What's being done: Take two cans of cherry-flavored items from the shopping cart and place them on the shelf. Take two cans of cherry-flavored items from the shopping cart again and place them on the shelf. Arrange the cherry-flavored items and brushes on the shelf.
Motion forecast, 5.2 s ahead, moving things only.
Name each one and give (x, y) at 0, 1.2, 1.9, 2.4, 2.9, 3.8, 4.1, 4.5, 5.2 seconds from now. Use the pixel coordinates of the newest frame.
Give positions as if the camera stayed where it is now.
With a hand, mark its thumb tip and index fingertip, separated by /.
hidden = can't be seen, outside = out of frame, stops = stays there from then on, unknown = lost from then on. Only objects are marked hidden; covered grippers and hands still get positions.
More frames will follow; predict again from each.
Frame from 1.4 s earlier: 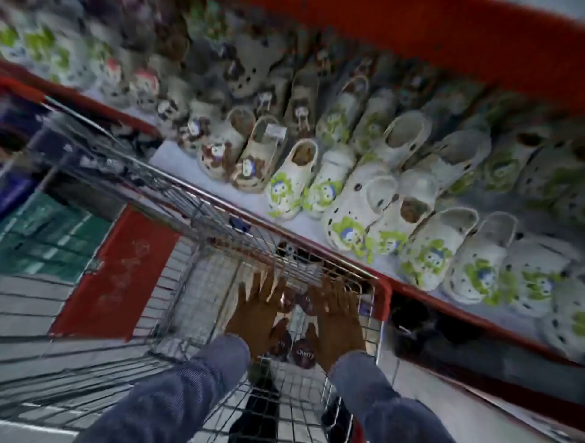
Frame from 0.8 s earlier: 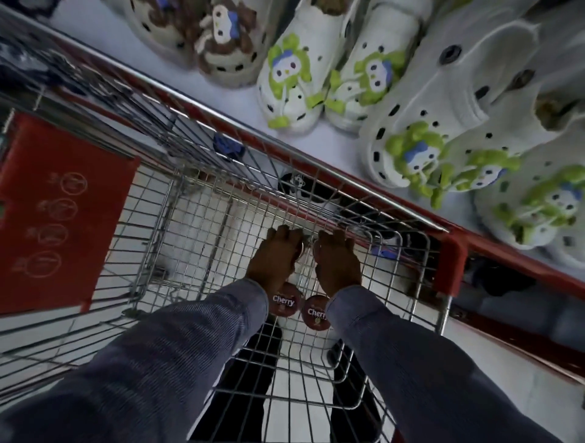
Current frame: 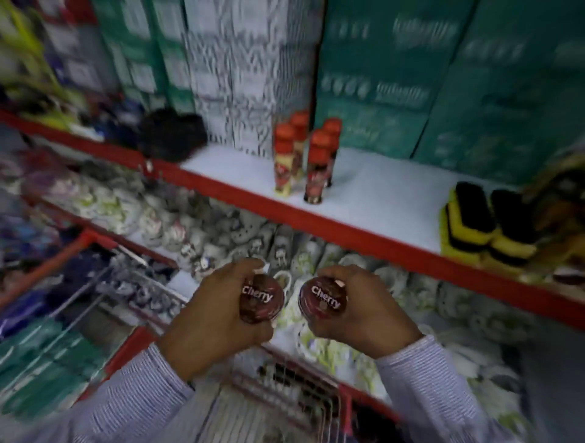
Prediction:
round Cherry shoe polish tin: (261, 298) (361, 193) (356, 192) (356, 192) (356, 192) (356, 192) (356, 192) (356, 192) (361, 194)
round Cherry shoe polish tin: (323, 298) (393, 199) (398, 200) (398, 200) (398, 200) (398, 200) (398, 200) (398, 200) (393, 199)
round Cherry shoe polish tin: outside outside outside outside outside (284, 281) (343, 209) (353, 210) (353, 217)
round Cherry shoe polish tin: outside outside outside outside outside (336, 284) (394, 213) (390, 218) (390, 223)
left hand: (278, 331)/(270, 264) (366, 205)/(359, 173) (305, 355)/(302, 304) outside/(256, 437) outside (294, 312)/(294, 257) (354, 232)/(346, 179) (367, 218)/(355, 183) (372, 190)/(369, 191)
right hand: (311, 331)/(314, 287) (384, 212)/(401, 184) (332, 358)/(345, 306) outside/(281, 436) outside (316, 314)/(328, 271) (372, 236)/(391, 203) (379, 222)/(393, 200) (403, 207)/(387, 200)

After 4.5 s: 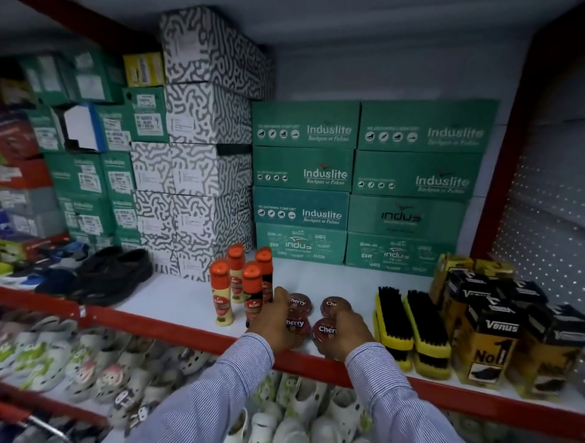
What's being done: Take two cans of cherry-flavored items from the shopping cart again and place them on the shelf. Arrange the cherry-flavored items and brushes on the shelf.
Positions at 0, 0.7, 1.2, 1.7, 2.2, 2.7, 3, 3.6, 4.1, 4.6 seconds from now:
left hand: (306, 336)/(290, 301) (309, 303)/(308, 302) (311, 303)/(314, 301) (302, 310)/(309, 306) (303, 336)/(306, 322) (302, 336)/(307, 321) (302, 336)/(306, 320) (369, 331)/(378, 297) (385, 341)/(404, 317) (448, 340)/(489, 286)
right hand: (317, 338)/(327, 311) (338, 316)/(324, 311) (333, 314)/(321, 309) (331, 319)/(326, 309) (324, 341)/(317, 329) (322, 339)/(318, 334) (325, 339)/(321, 335) (414, 326)/(403, 295) (432, 345)/(413, 307) (528, 306)/(539, 282)

